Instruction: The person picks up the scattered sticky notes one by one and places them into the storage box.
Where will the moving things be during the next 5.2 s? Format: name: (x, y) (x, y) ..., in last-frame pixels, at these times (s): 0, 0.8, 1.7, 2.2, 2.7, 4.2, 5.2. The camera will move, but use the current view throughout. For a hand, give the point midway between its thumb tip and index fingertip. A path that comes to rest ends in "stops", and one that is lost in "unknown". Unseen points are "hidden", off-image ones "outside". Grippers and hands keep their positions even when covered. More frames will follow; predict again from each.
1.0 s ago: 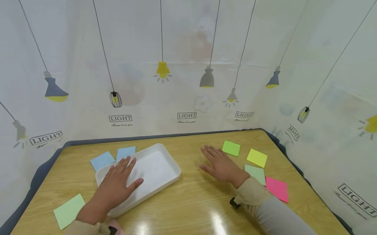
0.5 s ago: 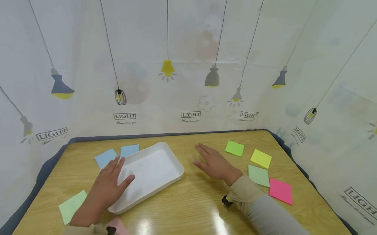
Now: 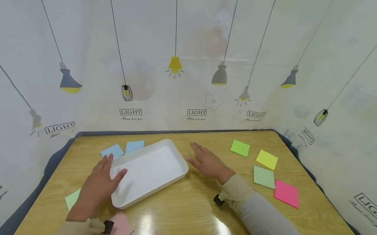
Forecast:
white plastic tray: (148, 171) (148, 171) (147, 171) (147, 171) (151, 169) (182, 169) (194, 173)
left hand: (122, 159) (111, 171) (114, 176) (115, 174) (120, 174) (149, 166) (161, 166)
right hand: (190, 149) (179, 146) (177, 152) (178, 151) (181, 152) (212, 160) (224, 165)

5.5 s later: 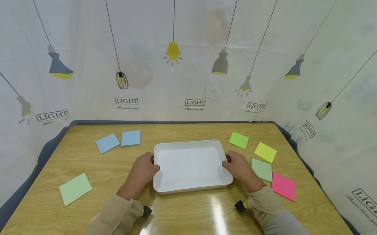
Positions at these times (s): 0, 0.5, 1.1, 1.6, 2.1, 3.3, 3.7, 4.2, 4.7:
pale green sticky note pad: (262, 170) (262, 170) (262, 170) (262, 170) (259, 169) (260, 171) (262, 172) (262, 172) (246, 162)
right hand: (222, 158) (222, 159) (233, 154) (246, 160) (251, 164) (252, 163) (254, 163) (255, 160) (242, 150)

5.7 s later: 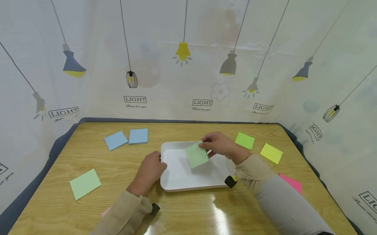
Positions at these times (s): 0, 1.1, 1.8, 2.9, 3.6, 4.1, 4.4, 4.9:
pale green sticky note pad: (197, 155) (176, 160) (174, 163) stops
right hand: (199, 145) (183, 152) (181, 154) (194, 152) (242, 152) (266, 161) (275, 171) (279, 181)

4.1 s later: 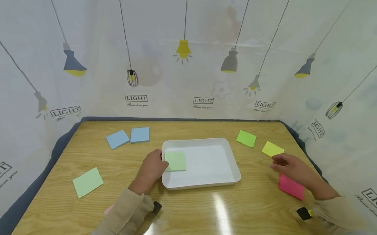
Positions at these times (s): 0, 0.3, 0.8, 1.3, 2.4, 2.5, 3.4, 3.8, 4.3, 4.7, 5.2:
hot pink sticky note pad: (291, 187) (291, 187) (290, 184) (290, 185) (291, 185) (291, 185) (290, 185) (282, 180) (263, 167) (245, 159) (223, 154)
right hand: (268, 159) (276, 169) (281, 179) (282, 182) (283, 180) (283, 180) (284, 176) (280, 168) (263, 157) (247, 150) (228, 146)

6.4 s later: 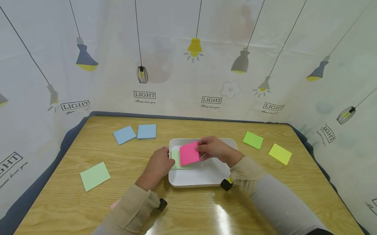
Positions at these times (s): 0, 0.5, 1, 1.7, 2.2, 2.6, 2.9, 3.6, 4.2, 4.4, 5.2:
hot pink sticky note pad: (190, 153) (184, 156) (181, 159) stops
right hand: (195, 147) (191, 151) (190, 153) (192, 152) (211, 144) (231, 137) (247, 135) (269, 139) (271, 150) (273, 149) (274, 155)

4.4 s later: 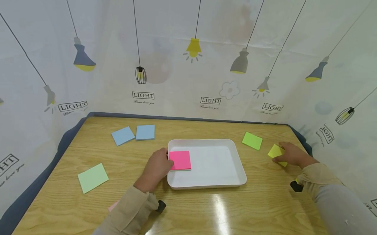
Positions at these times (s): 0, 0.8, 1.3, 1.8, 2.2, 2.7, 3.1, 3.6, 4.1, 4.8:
yellow sticky note pad: (277, 155) (279, 159) (279, 161) (281, 160) (283, 161) (280, 159) (270, 156) (249, 154) (228, 156) (207, 158)
right hand: (272, 149) (273, 155) (270, 158) (271, 157) (280, 151) (277, 147) (267, 143) (248, 142) (231, 144) (212, 147)

